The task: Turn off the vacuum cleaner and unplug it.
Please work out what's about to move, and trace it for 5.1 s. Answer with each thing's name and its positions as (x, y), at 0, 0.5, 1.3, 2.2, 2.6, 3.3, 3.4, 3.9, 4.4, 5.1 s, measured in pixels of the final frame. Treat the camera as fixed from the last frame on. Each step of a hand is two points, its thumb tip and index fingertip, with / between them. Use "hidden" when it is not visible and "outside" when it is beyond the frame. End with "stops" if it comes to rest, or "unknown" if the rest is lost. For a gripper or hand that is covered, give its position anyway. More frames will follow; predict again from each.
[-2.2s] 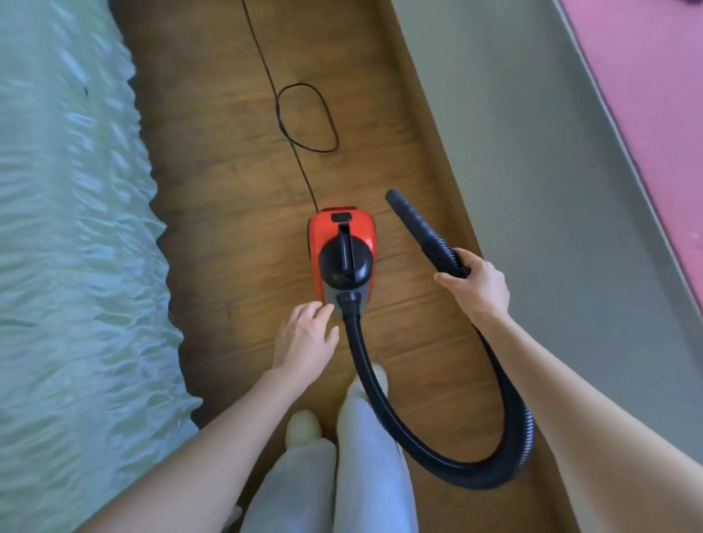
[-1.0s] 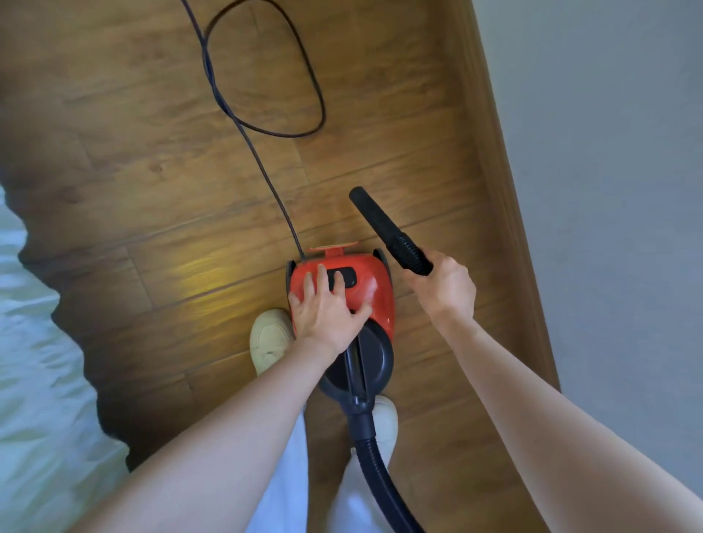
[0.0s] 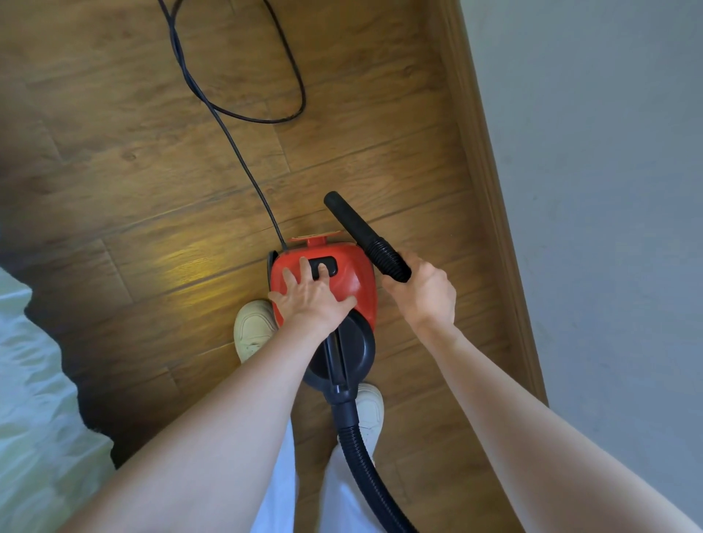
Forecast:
black ribbed vacuum hose: (386, 257) (389, 255) (396, 247) (371, 156) (371, 156) (371, 156) (371, 156) (371, 156) hidden hidden
left hand: (354, 294)/(321, 261) (344, 293)/(322, 260) (330, 283)/(319, 257) unknown
right hand: (387, 270)/(396, 260) (389, 269)/(398, 261) (394, 260)/(403, 248) unknown

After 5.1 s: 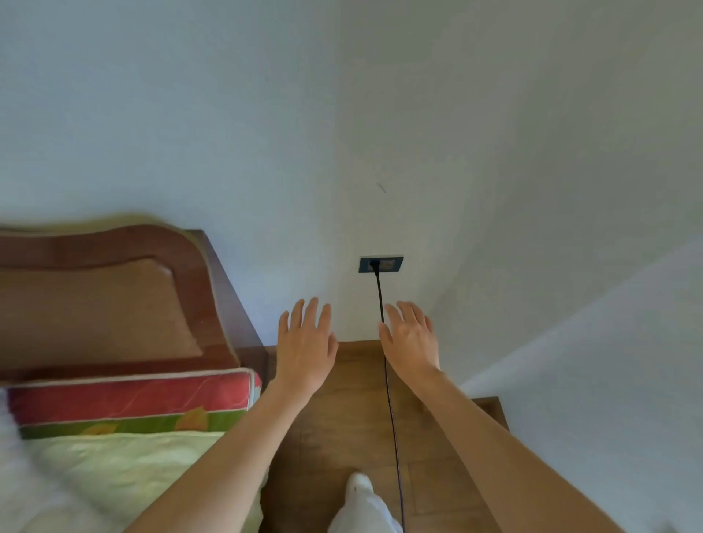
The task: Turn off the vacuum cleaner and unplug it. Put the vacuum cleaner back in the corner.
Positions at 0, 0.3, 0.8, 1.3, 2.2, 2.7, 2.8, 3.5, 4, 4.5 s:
black power cord with plug: (376, 265) (376, 265) (376, 265) (375, 267) (374, 267) (374, 268) (380, 289) (408, 326) outside outside
left hand: (330, 341)/(324, 313) (340, 302)/(335, 273) (349, 263)/(342, 240) (349, 257)/(341, 239) (349, 257)/(342, 240) (350, 258)/(343, 241) (350, 256)/(344, 239) (367, 341)/(369, 323) (448, 514)/(451, 490) outside
right hand: (384, 328)/(392, 312) (380, 300)/(386, 287) (372, 282)/(384, 275) (374, 275)/(377, 278) (378, 275)/(380, 277) (377, 274)/(379, 279) (384, 301)/(383, 307) (410, 335)/(409, 345) outside outside

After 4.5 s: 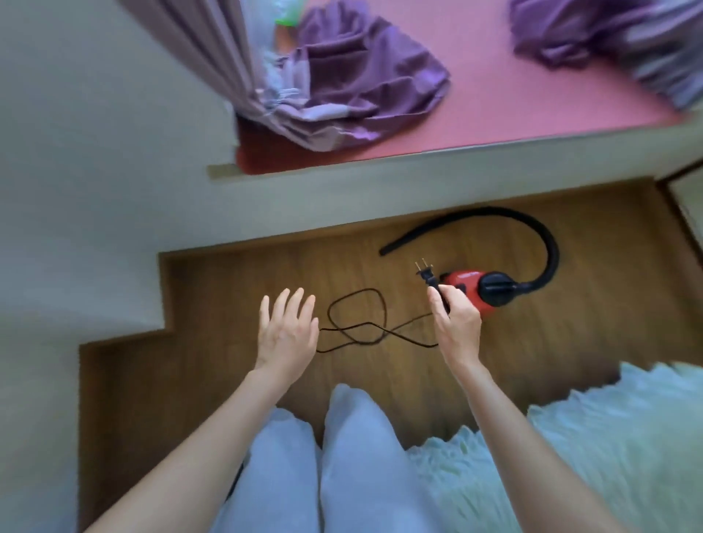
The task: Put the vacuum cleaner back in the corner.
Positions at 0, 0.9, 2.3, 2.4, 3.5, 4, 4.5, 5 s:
black ribbed vacuum hose: (516, 215) (516, 215) (516, 215) (516, 215) (516, 215) (516, 215) (516, 215) (498, 211)
black power cord with plug: (427, 276) (364, 303) (445, 302) (469, 305) (548, 200) (524, 200) (497, 209) (490, 212)
left hand: (311, 324)/(307, 303) (334, 296)/(336, 289) (378, 290)/(384, 279) (389, 297)/(399, 283) (479, 252)/(477, 243) (505, 259)/(496, 251) (503, 257)/(492, 254) (500, 265)/(489, 263)
right hand: (432, 290)/(430, 290) (365, 310)/(368, 311) (448, 314)/(448, 308) (464, 314)/(465, 311) (539, 213)/(542, 211) (518, 204)/(521, 205) (496, 218)/(492, 213) (490, 223)/(482, 211)

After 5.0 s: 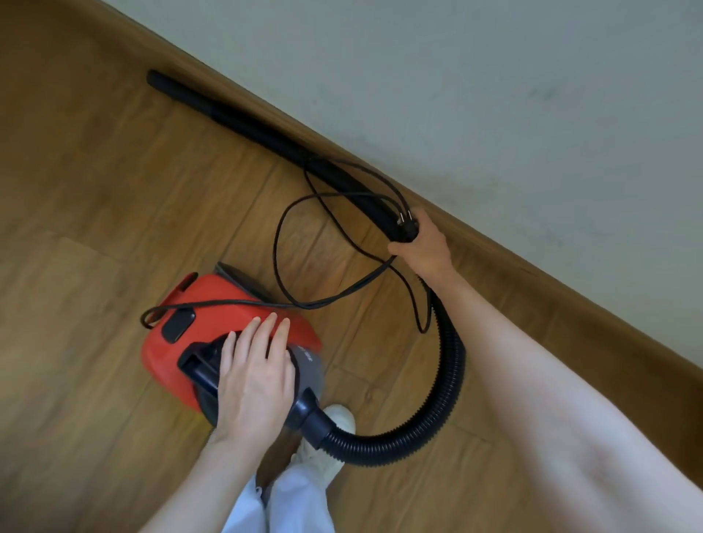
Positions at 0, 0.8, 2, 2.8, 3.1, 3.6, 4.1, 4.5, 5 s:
red canister vacuum cleaner: (220, 352) (220, 352) (215, 385) hidden hidden hidden hidden hidden hidden
black ribbed vacuum hose: (390, 223) (263, 297) (245, 396) hidden hidden hidden hidden hidden hidden
black power cord with plug: (408, 227) (338, 290) (337, 336) hidden hidden hidden hidden hidden hidden
left hand: (279, 353)/(276, 324) (257, 427)/(220, 396) (217, 415)/(204, 424) unknown
right hand: (387, 249)/(400, 216) (309, 311)/(312, 261) (308, 356)/(315, 308) unknown

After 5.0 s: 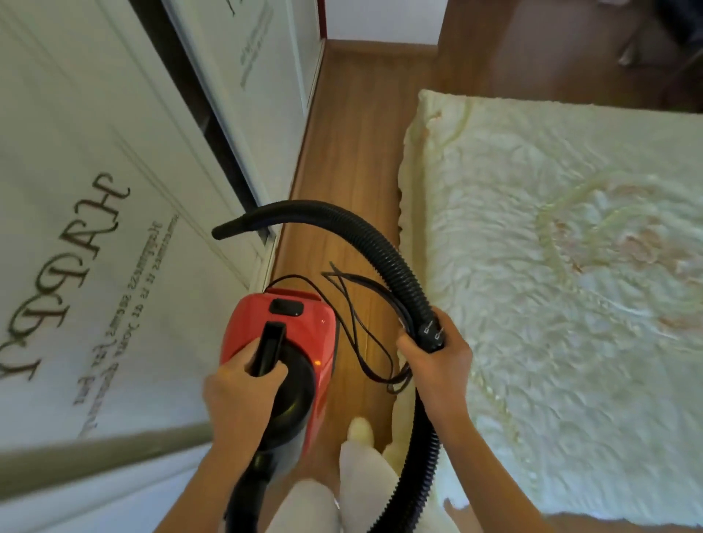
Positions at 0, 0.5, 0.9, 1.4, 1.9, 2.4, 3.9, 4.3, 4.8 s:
red canister vacuum cleaner: (280, 363) (315, 140) (343, 71) outside outside outside outside (374, 20) (373, 36)
black ribbed vacuum hose: (415, 306) (418, 98) (422, 25) outside outside outside outside outside (382, 8)
black power cord with plug: (432, 332) (427, 116) (427, 38) outside outside outside outside outside (390, 6)
left hand: (282, 360)/(274, 343) (321, 131)/(317, 117) (346, 62)/(344, 54) outside outside outside outside (376, 19)/(378, 20) (376, 36)/(379, 36)
right hand: (400, 337)/(410, 309) (403, 121)/(413, 102) (409, 43)/(420, 26) outside outside outside outside outside (388, 13)/(384, 9)

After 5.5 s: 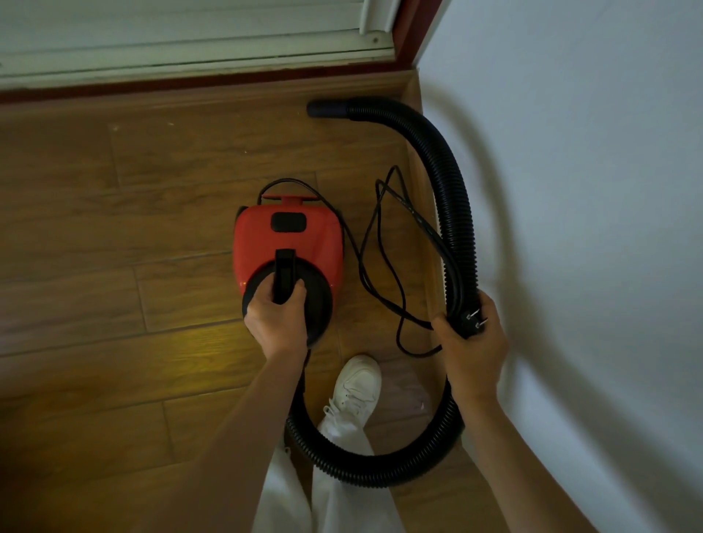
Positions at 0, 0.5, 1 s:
red canister vacuum cleaner: (288, 267) (288, 275) (298, 278)
black ribbed vacuum hose: (461, 280) (442, 278) (443, 300)
black power cord with plug: (473, 321) (442, 305) (427, 331)
right hand: (437, 315)/(460, 288) (415, 308)/(437, 290) (417, 326)/(461, 307)

